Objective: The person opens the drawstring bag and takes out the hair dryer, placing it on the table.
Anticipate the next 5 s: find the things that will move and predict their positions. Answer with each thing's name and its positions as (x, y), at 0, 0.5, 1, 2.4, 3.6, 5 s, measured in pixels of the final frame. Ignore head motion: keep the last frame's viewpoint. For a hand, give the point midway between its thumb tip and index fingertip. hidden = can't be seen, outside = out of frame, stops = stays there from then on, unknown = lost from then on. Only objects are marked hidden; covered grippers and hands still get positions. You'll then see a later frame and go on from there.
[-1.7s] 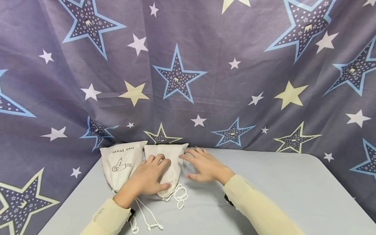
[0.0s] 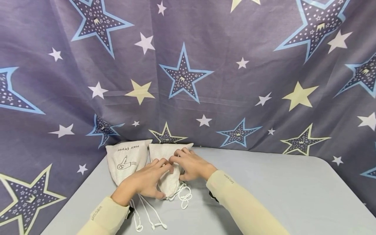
plain cream drawstring bag: (172, 164) (172, 164) (172, 164) (189, 166) (223, 164) (256, 166)
left hand: (164, 183) (164, 184) (165, 184) (185, 186) (214, 184) (248, 186)
right hand: (171, 170) (171, 169) (173, 169) (191, 172) (223, 172) (256, 175)

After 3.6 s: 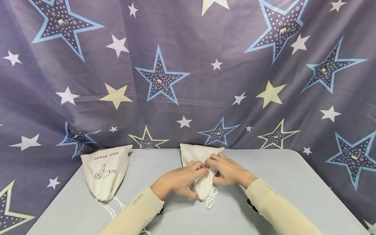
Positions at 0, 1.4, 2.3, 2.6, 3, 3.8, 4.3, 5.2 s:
plain cream drawstring bag: (202, 164) (233, 164) (241, 164) (240, 164) (240, 164) (240, 164) (240, 163) (240, 158)
left hand: (197, 184) (229, 183) (237, 183) (237, 183) (233, 185) (230, 185) (230, 180) (229, 165)
right hand: (205, 172) (236, 171) (243, 171) (245, 171) (245, 172) (243, 172) stops

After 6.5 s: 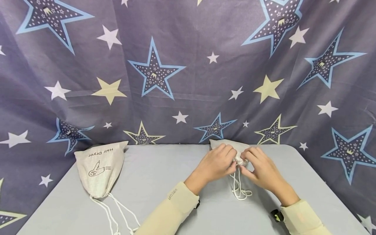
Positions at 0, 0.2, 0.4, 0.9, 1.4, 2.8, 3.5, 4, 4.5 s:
right hand: (236, 162) (236, 161) (237, 162) (237, 161) (238, 159) (240, 156) (242, 154) (246, 153) (247, 152)

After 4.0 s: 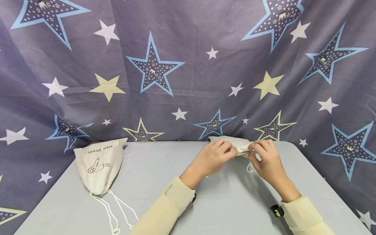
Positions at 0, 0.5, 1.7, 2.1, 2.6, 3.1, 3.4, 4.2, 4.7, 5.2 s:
plain cream drawstring bag: (238, 147) (239, 147) (239, 147) (238, 147) (239, 147) (239, 153) (240, 152) (239, 152) (236, 157) (235, 162)
pink hair dryer with black cord: hidden hidden hidden hidden hidden (244, 169) (244, 165) (243, 169) (241, 177) (241, 182)
left hand: (228, 152) (229, 153) (223, 153) (220, 153) (220, 152) (224, 158) (219, 159) (221, 162) (220, 171) (217, 179)
right hand: (245, 150) (247, 149) (252, 149) (251, 150) (255, 150) (254, 150) (257, 150) (257, 149) (254, 160) (256, 170)

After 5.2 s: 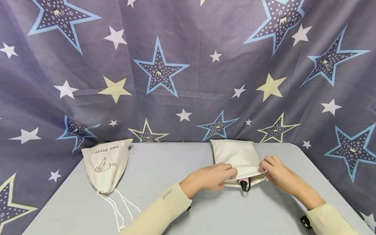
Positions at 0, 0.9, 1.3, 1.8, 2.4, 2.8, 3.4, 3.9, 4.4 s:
plain cream drawstring bag: (239, 162) (239, 163) (239, 164) (240, 165) (240, 164) (240, 164) (240, 164) (241, 164) (243, 169)
pink hair dryer with black cord: (244, 181) (251, 186) (252, 189) (252, 189) (250, 181) (246, 179) (244, 178) (249, 177) (262, 179)
left hand: (220, 179) (232, 188) (230, 184) (220, 168) (218, 153) (216, 154) (211, 154) (210, 157) (210, 162)
right hand: (259, 171) (261, 166) (261, 176) (249, 191) (240, 177) (238, 175) (239, 176) (243, 176) (252, 179)

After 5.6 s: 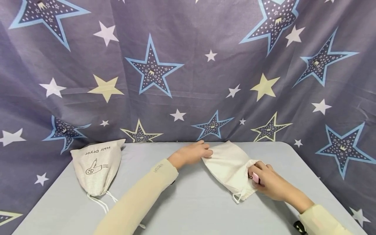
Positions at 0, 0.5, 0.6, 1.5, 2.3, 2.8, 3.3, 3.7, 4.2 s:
plain cream drawstring bag: (233, 170) (228, 170) (228, 170) (231, 172) (231, 172) (231, 172) (221, 168) stops
pink hair dryer with black cord: (256, 178) (256, 175) (256, 175) (259, 176) (264, 179) (262, 176) (256, 172) stops
left hand: (200, 156) (191, 159) (196, 159) (204, 165) (214, 151) (215, 150) (201, 147) (207, 161) (207, 172)
right hand: (247, 179) (251, 177) (249, 177) (252, 177) (259, 179) (258, 177) stops

